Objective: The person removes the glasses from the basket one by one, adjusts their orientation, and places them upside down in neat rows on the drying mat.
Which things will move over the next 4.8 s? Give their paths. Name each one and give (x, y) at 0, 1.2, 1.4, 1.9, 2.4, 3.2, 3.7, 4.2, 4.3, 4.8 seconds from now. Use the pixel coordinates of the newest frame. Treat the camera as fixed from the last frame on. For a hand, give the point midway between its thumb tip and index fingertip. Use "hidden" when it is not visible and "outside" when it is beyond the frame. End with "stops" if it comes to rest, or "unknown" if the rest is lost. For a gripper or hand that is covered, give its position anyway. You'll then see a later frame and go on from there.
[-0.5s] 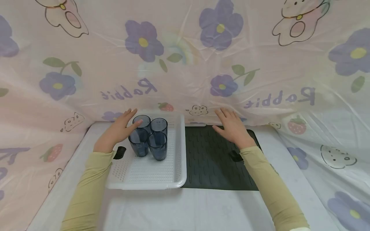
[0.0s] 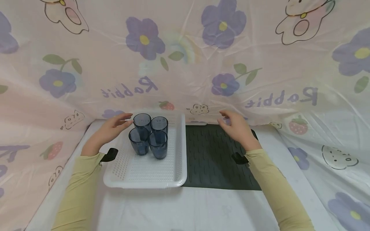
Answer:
blue translucent drinking glass: (139, 141) (139, 141) (139, 141) (139, 141) (140, 142) (139, 142) (138, 144) (136, 145) (136, 144) (132, 139)
left hand: (132, 118) (136, 128) (137, 131) (139, 135) (140, 137) (140, 137) (139, 138) (137, 138) (136, 138) (131, 134)
right hand: (220, 116) (226, 121) (225, 123) (227, 126) (226, 127) (227, 123) (225, 125) (220, 127) stops

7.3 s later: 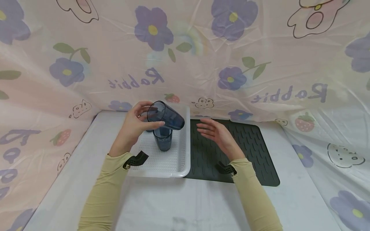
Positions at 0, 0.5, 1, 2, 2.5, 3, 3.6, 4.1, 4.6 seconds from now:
blue translucent drinking glass: (166, 116) (173, 118) (179, 120) (185, 120) (191, 119) (194, 121) (207, 124) (222, 123) (233, 126)
left hand: (158, 113) (165, 115) (170, 117) (177, 117) (179, 118) (177, 122) (167, 122) (160, 124) (158, 125)
right hand: (207, 119) (204, 119) (203, 120) (198, 121) (207, 114) (209, 114) (223, 115) (238, 117) (249, 121)

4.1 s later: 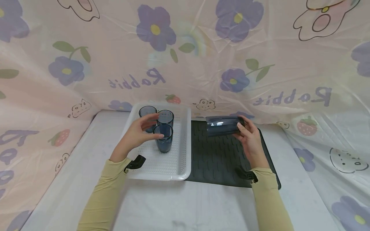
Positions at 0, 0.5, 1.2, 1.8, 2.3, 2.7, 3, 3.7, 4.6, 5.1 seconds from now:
blue translucent drinking glass: (224, 126) (235, 129) (245, 131) (251, 135) (254, 136) (256, 138) (260, 139) (264, 140) stops
left hand: (161, 125) (159, 127) (160, 130) (162, 132) stops
right hand: (241, 119) (252, 123) (262, 125) (269, 129) (271, 130) (271, 132) (273, 132) (277, 131) (274, 133) (273, 133)

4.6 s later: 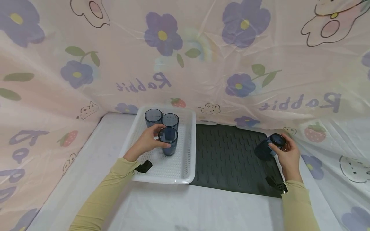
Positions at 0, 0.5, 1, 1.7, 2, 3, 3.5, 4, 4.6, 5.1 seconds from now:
blue translucent drinking glass: (168, 141) (168, 141) (164, 143) (160, 141) (160, 137) (161, 129) (166, 126) (172, 125) (178, 125) (184, 125)
right hand: (280, 138) (279, 139) (280, 139) (280, 138) (280, 139) (280, 139) (280, 138) (285, 138) (288, 132) (280, 130)

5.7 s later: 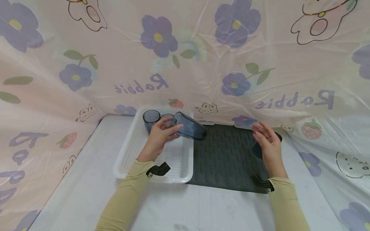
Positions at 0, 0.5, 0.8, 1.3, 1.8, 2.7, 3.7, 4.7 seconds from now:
blue translucent drinking glass: (189, 126) (195, 126) (198, 127) (203, 128) (205, 127) (206, 128) (209, 127) (228, 126)
left hand: (177, 122) (185, 122) (187, 121) (192, 122) (194, 122) (196, 122) (196, 122) (186, 132)
right hand: (261, 127) (251, 127) (243, 128) (233, 128) (229, 129) (222, 130) (223, 127) (245, 123)

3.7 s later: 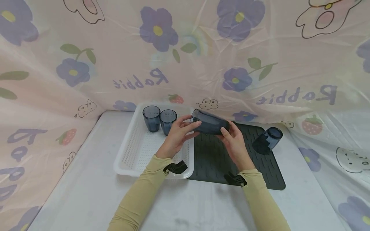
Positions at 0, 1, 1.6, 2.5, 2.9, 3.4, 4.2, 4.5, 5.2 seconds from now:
blue translucent drinking glass: (210, 123) (230, 123) (241, 125) (246, 131) (245, 135) (248, 139) stops
left hand: (197, 119) (187, 129) (167, 125) (152, 120) (145, 115) (141, 112) (140, 110) stops
right hand: (224, 124) (247, 119) (259, 122) (261, 127) (259, 131) (259, 133) stops

